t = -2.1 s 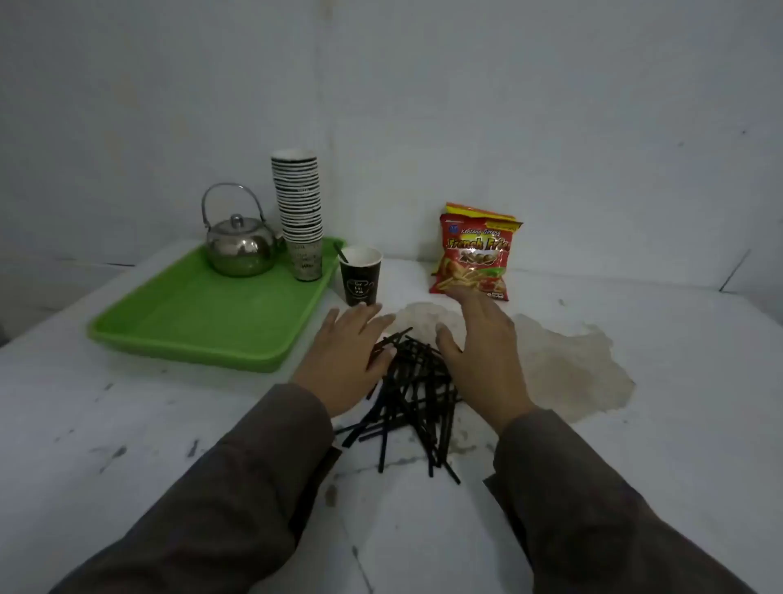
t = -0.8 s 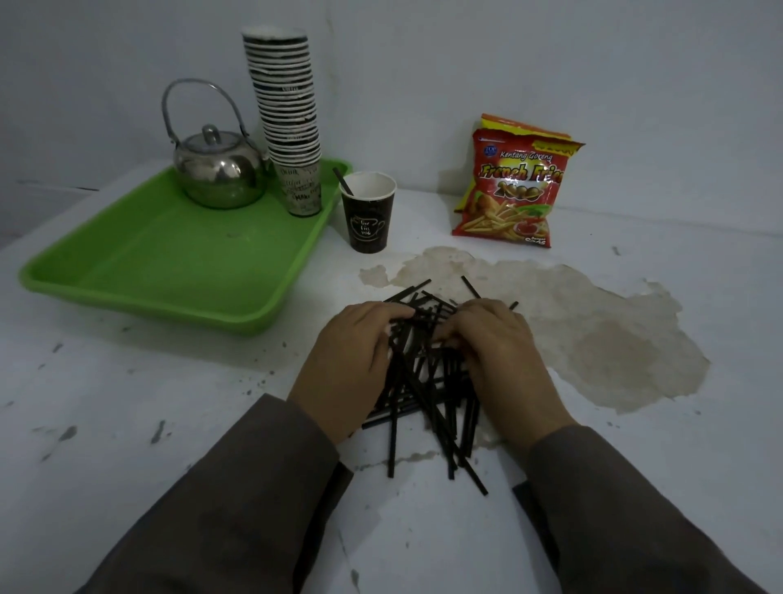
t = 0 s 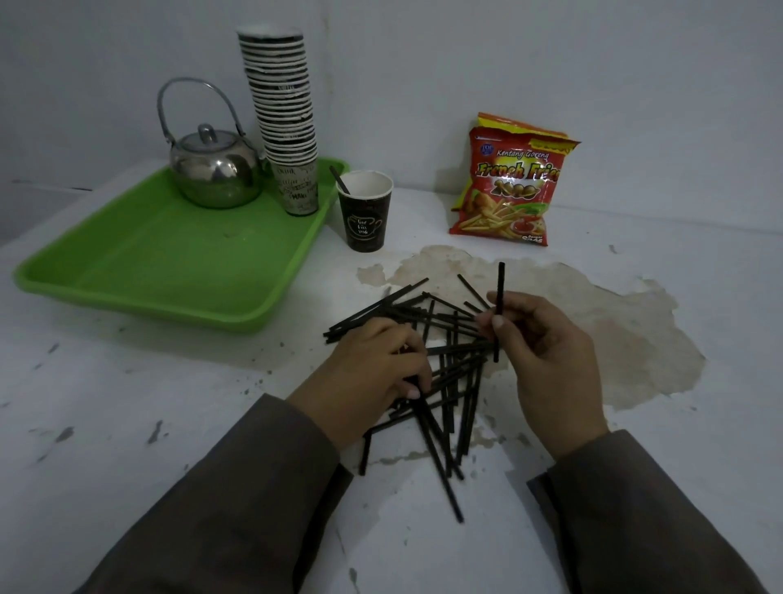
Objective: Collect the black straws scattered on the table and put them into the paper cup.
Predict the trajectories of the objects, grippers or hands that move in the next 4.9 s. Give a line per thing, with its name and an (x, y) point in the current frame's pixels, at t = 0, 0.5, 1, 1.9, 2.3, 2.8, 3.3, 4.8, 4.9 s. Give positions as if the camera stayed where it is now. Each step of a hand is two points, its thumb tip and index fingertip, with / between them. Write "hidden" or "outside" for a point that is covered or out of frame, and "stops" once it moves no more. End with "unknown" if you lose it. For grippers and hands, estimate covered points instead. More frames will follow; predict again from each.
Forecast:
small bunch of black straws: (499, 312) (496, 321) (460, 281) (379, 140) (373, 179) hidden hidden hidden hidden
small bunch of black straws: hidden (414, 322) (409, 306) (346, 126) (360, 177) stops
left hand: (421, 384)/(425, 386) (414, 320)/(429, 308) (421, 306)/(420, 288) (350, 109)/(341, 33) (355, 170)/(357, 120) (369, 296)/(389, 279) (388, 384)/(411, 379) (440, 385)/(462, 374) (435, 372)/(455, 366)
right hand: (495, 317)/(489, 293) (486, 324)/(484, 309) (449, 294)/(453, 282) (372, 139)/(374, 125) (377, 150)/(379, 116) (419, 284)/(403, 272) (432, 398)/(438, 394) (487, 349)/(483, 340) (496, 344)/(495, 336)

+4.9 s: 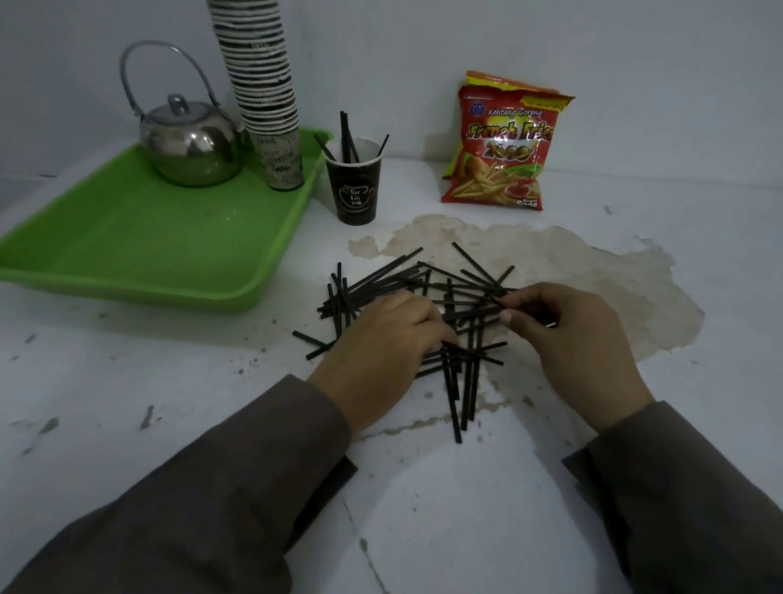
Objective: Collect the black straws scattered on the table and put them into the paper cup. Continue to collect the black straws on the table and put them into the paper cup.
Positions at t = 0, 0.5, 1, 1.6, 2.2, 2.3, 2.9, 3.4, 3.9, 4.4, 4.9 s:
small bunch of black straws: (450, 347) (408, 254) (368, 247) (308, 21) (347, 141) (347, 141) hidden hidden hidden hidden hidden
small bunch of black straws: (520, 309) (480, 270) (452, 250) (380, 44) (358, 137) (358, 137) hidden hidden hidden hidden hidden
small bunch of black straws: hidden hidden hidden hidden hidden hidden hidden hidden hidden (361, 344) (368, 314)
left hand: (435, 340)/(455, 333) (401, 255)/(413, 243) (369, 240)/(374, 226) (307, 10)/outside (343, 126)/(323, 95) (328, 109)/(302, 58) (418, 317)/(440, 309) (356, 307)/(382, 306) (341, 326)/(381, 320) (365, 340)/(384, 338) (377, 319)/(392, 318)
right hand: (497, 308)/(495, 299) (458, 260)/(453, 252) (433, 243)/(425, 241) (397, 14)/(392, 19) (366, 110)/(376, 80) (378, 91)/(392, 48) (471, 311)/(456, 301) (400, 363)/(386, 350) (402, 358)/(388, 344) (460, 334)/(445, 327) (473, 350)/(468, 347)

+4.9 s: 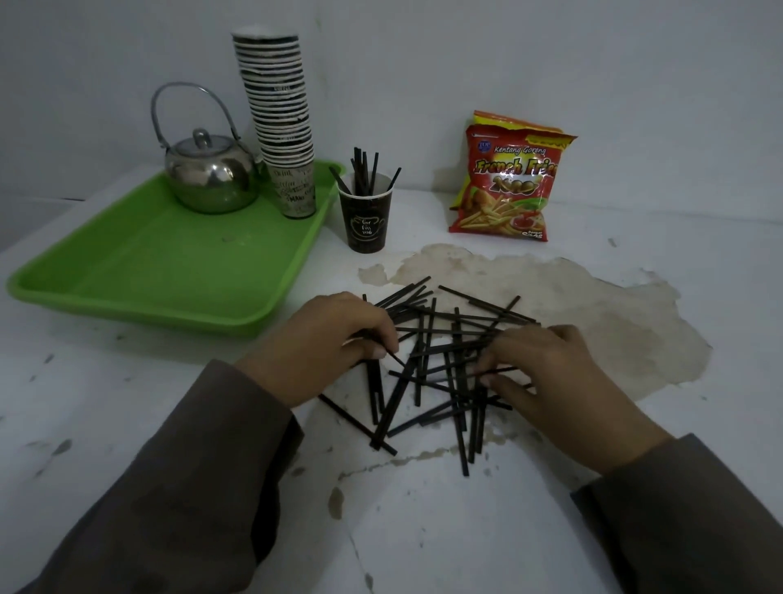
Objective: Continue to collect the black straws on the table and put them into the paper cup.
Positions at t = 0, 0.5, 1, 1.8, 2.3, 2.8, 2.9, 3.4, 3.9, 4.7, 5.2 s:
small bunch of black straws: (377, 343) (360, 426) (375, 396) (453, 387) (452, 386) (395, 315) (382, 309) (374, 284) (322, 48) (358, 171) hidden
small bunch of black straws: (508, 370) (472, 396) (486, 355) (527, 331) (521, 353) (485, 368) (448, 408) (483, 306) (402, 76) (369, 173) hidden
left hand: (386, 347)/(401, 347) (365, 433)/(390, 422) (380, 403)/(400, 397) (452, 378)/(457, 377) (455, 378)/(459, 377) (404, 301)/(414, 286) (392, 292)/(400, 277) (383, 270)/(382, 246) (340, 45)/outside (351, 164)/(334, 100) (441, 355)/(451, 339)
right hand: (480, 380)/(475, 378) (473, 420)/(466, 411) (480, 353)/(472, 358) (519, 323)/(494, 326) (510, 345)/(496, 347) (466, 371)/(453, 358) (449, 413)/(432, 407) (470, 302)/(465, 300) (391, 77)/(395, 75) (387, 134)/(396, 100) (476, 350)/(465, 339)

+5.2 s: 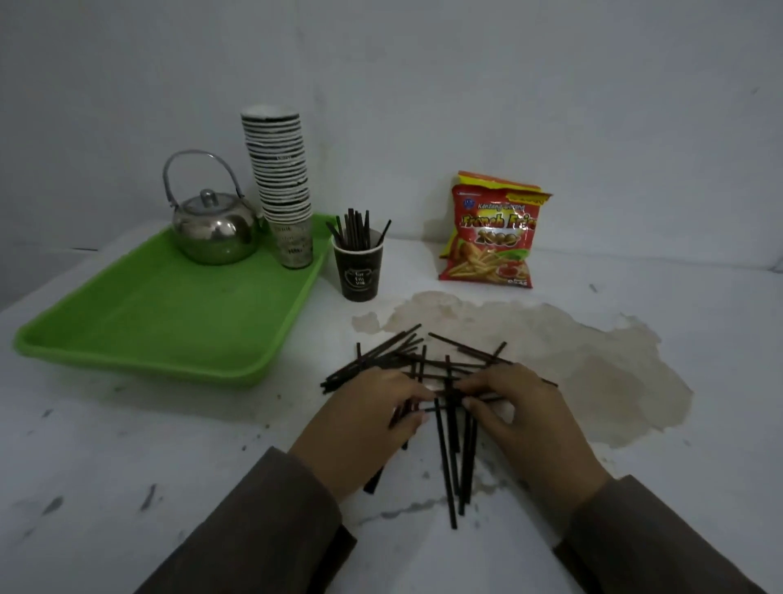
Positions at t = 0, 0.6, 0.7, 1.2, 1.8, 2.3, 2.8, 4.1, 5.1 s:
small bunch of black straws: hidden hidden hidden (531, 390) (478, 411) (472, 409) (579, 360) (440, 250) hidden
small bunch of black straws: hidden hidden hidden (403, 414) (407, 417) (405, 411) hidden (349, 188) hidden
left hand: (430, 405)/(440, 388) (422, 387)/(410, 378) (426, 388)/(408, 377) (418, 409)/(414, 390) (432, 410)/(444, 401) (429, 408)/(439, 374) (470, 423)/(467, 418) (355, 194)/(333, 114) (349, 303)/(364, 283)
right hand: (464, 399)/(454, 388) (470, 461)/(444, 440) (470, 467)/(450, 445) (542, 357)/(542, 361) (472, 405)/(460, 401) (471, 411)/(464, 406) (581, 334)/(575, 325) (464, 229)/(485, 194) (414, 294)/(397, 285)

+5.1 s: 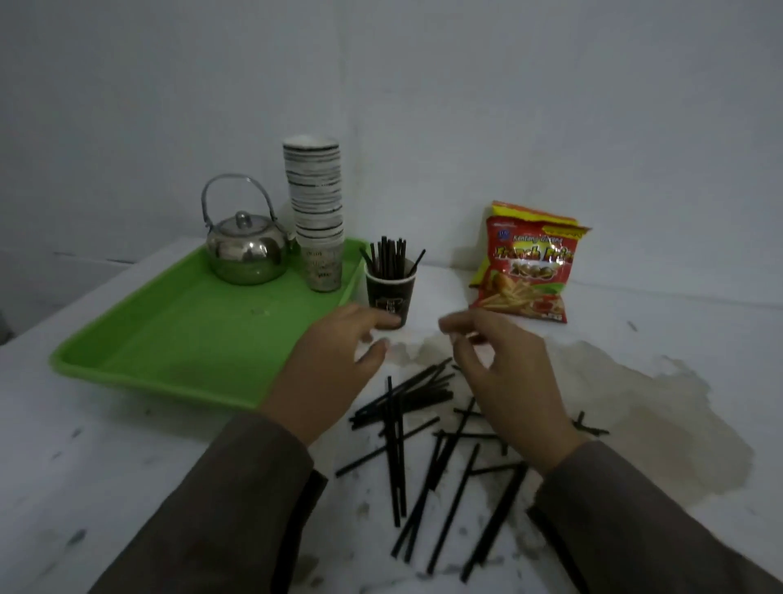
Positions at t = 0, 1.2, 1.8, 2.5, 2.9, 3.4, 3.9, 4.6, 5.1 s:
small bunch of black straws: hidden (394, 426) (396, 434) (367, 377) (380, 377) (363, 370) (357, 195) hidden hidden
small bunch of black straws: hidden hidden hidden (418, 443) (424, 440) (470, 361) (448, 210) hidden hidden
left hand: (384, 337)/(401, 316) (410, 428)/(407, 434) (429, 446)/(430, 447) (369, 377)/(371, 384) (387, 378)/(387, 378) (369, 342)/(372, 322) (362, 190)/(347, 141) (372, 244)/(370, 200) (454, 435)/(463, 421)
right hand: (454, 332)/(437, 321) (463, 425)/(449, 393) (447, 429)/(434, 415) (437, 431)/(395, 408) (441, 438)/(418, 433) (468, 353)/(448, 342) (452, 204)/(437, 195) (425, 214)/(426, 179) (511, 429)/(491, 416)

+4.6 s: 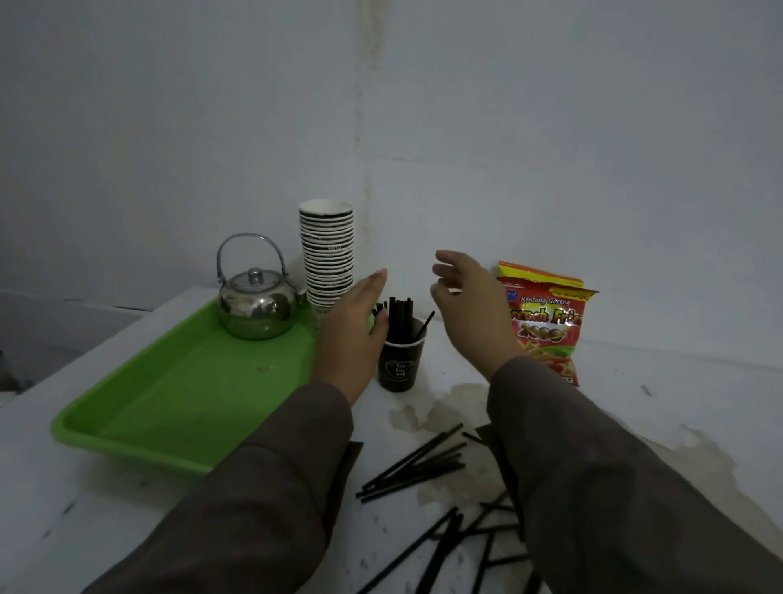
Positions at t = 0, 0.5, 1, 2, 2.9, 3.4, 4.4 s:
small bunch of black straws: outside outside outside outside (604, 553) (590, 474) (408, 318)
black straw: hidden hidden hidden (444, 550) (548, 526) (515, 489) (398, 317)
left hand: (383, 310)/(382, 267) (468, 521)/(477, 504) (475, 550)/(494, 561) (442, 547)/(441, 542) (507, 575)/(509, 569) (465, 529)/(483, 510) (396, 303)/(402, 279)
right hand: (436, 283)/(436, 249) (529, 514)/(507, 499) outside/(502, 588) outside (595, 516)/(583, 498) (591, 447)/(579, 439) (416, 310)/(410, 291)

